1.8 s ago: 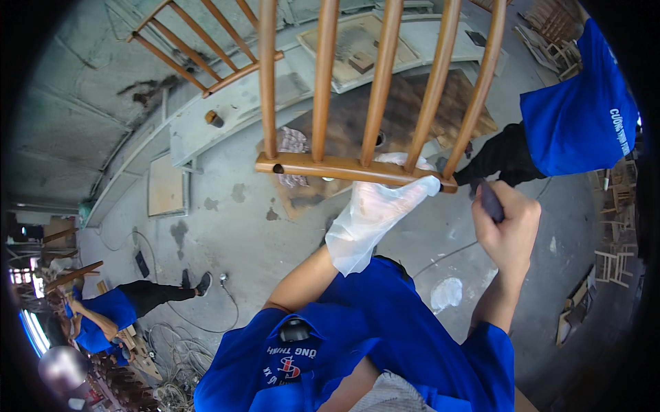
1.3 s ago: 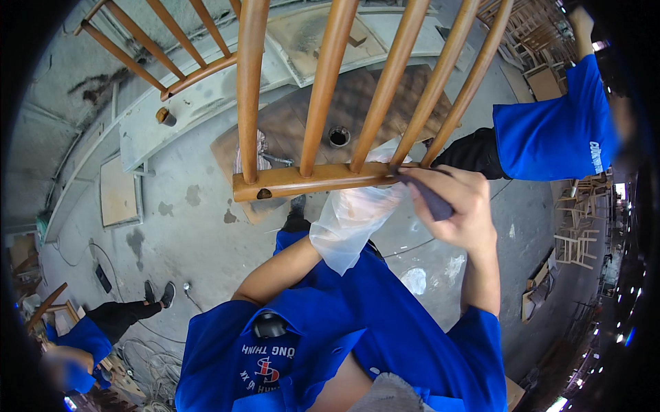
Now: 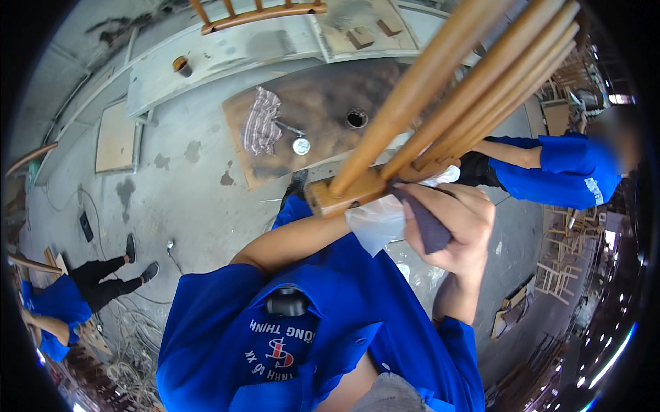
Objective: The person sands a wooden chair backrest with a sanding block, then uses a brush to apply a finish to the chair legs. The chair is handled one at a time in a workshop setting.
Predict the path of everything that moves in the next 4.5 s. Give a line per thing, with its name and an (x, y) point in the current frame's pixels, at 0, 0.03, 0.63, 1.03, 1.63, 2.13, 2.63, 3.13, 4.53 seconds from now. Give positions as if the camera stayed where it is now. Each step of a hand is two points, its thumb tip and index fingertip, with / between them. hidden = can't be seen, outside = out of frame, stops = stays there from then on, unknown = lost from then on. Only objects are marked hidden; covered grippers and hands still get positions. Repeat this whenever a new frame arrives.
wooden spindle chair backrest: (474, 103) (476, 101) (479, 90) (485, 63) (472, 9) outside outside (500, 20) outside
dark purple sanding pad: (425, 221) (427, 225) (414, 207) (440, 168) (468, 188) (422, 202) (444, 146) (527, 41) (447, 122)
left hand: (437, 177)/(442, 161) (437, 178)/(442, 162) (445, 147)/(446, 138) (433, 124)/(434, 109) (459, 64)/(456, 56) (464, 34)/(469, 39) (452, 31)/(458, 35) (430, 54)/(436, 66) (436, 20)/(445, 29)
right hand: (411, 206)/(408, 188) (409, 209)/(405, 192) (392, 198)/(393, 183) (435, 154)/(417, 163) (473, 179)/(454, 180) (430, 197)/(413, 192) (443, 139)/(438, 136) (520, 34)/(528, 29) (441, 115)/(436, 117)

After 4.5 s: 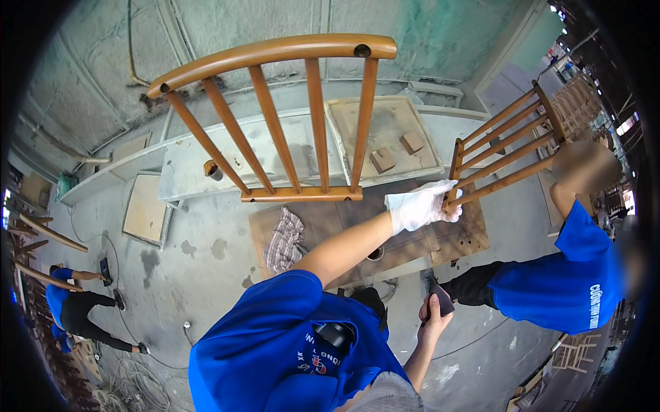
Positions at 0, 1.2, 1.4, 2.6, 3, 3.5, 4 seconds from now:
wooden spindle chair backrest: (273, 124) (246, 290) (233, 372) outside outside outside outside
dark purple sanding pad: (441, 300) (402, 377) (387, 396) outside outside hidden outside
left hand: (448, 186)/(456, 192) (233, 287)/(256, 282) (222, 338)/(242, 323) (172, 377)/(183, 357) (167, 376)/(181, 355) (204, 370)/(229, 373) (222, 372)/(244, 382)
right hand: (436, 294)/(433, 293) (403, 375)/(395, 371) (388, 394)/(382, 386) unknown

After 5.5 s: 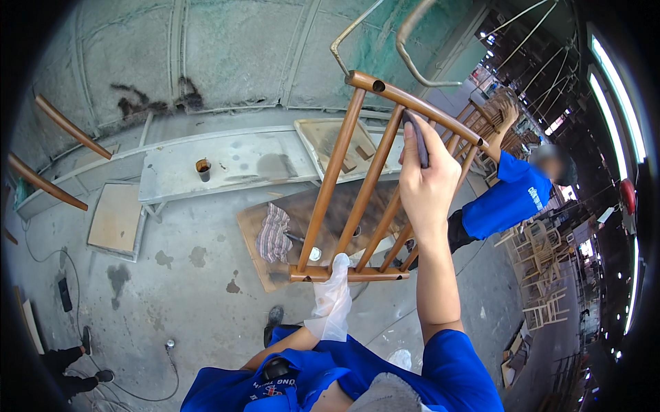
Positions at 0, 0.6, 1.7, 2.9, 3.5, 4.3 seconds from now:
wooden spindle chair backrest: (390, 191) (386, 188) (362, 180) (380, 184) (319, 181) (326, 193)
dark purple sanding pad: (417, 137) (403, 141) (485, 193) (471, 233) (489, 224) (464, 135)
left hand: (340, 256)/(339, 260) (340, 253)/(335, 255) (301, 240)/(317, 248) (315, 235)/(330, 246) (304, 247)/(320, 267) (319, 262)/(330, 285)
right hand: (409, 131)/(412, 117) (392, 135)/(394, 112) (474, 196)/(479, 177) (453, 232)/(453, 203) (469, 221)/(517, 201) (427, 162)/(474, 115)

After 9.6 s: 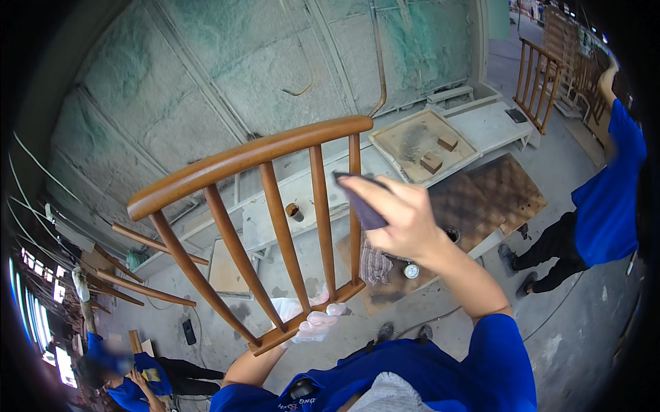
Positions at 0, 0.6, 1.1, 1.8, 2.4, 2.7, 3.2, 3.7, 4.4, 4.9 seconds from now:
wooden spindle chair backrest: (280, 229) (280, 234) (282, 226) (279, 219) (308, 213) (354, 225) (396, 242) (395, 196) (383, 180) (393, 177)
dark purple sanding pad: (363, 201) (377, 179) (383, 172) (405, 229) (394, 287) (409, 292) (423, 307) (418, 348) (476, 309) (476, 309)
left hand: (323, 289)/(324, 309) (323, 291)/(323, 311) (326, 289)/(324, 310) (322, 289)/(332, 312) (335, 281)/(356, 301) (358, 281)/(383, 298) (391, 274)/(413, 277) (412, 258)/(418, 251) (366, 246)/(380, 249) (375, 251)/(388, 254)
right hand: (356, 204)/(338, 165) (387, 177)/(363, 145) (382, 173)/(370, 143) (385, 227)/(384, 237) (385, 283)/(382, 269) (400, 293)/(397, 280) (414, 314)/(410, 296) (408, 348)/(401, 336) (469, 308)/(469, 300) (468, 310)/(467, 297)

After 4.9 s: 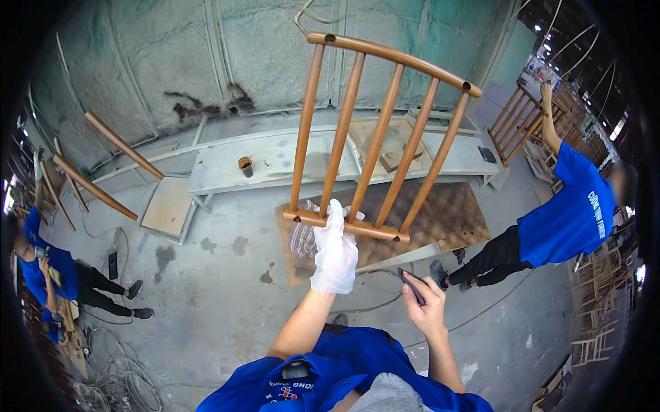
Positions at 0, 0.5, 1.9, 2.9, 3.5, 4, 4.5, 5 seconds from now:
wooden spindle chair backrest: (379, 139) (378, 142) (360, 152) (358, 113) (399, 96) (399, 96) (399, 96) hidden
dark purple sanding pad: (412, 287) (414, 97) (372, 88) (424, 223) (356, 267) hidden hidden hidden
yellow-handled paintbrush: hidden hidden hidden hidden hidden (33, 258) (33, 258) (54, 276)
left hand: (334, 206)/(344, 213) (358, 220)/(351, 217) (355, 223)/(348, 226) (347, 168)/(350, 166) (313, 216)/(315, 213) (133, 337)/(136, 333) (125, 381)/(129, 380) (154, 392)/(168, 392)
right hand: (406, 286)/(407, 274) (395, 95)/(397, 89) (368, 99)/(343, 59) (412, 219)/(413, 208) (351, 268)/(352, 266) (164, 272)/(165, 265) (46, 247)/(41, 235) (66, 279)/(62, 260)

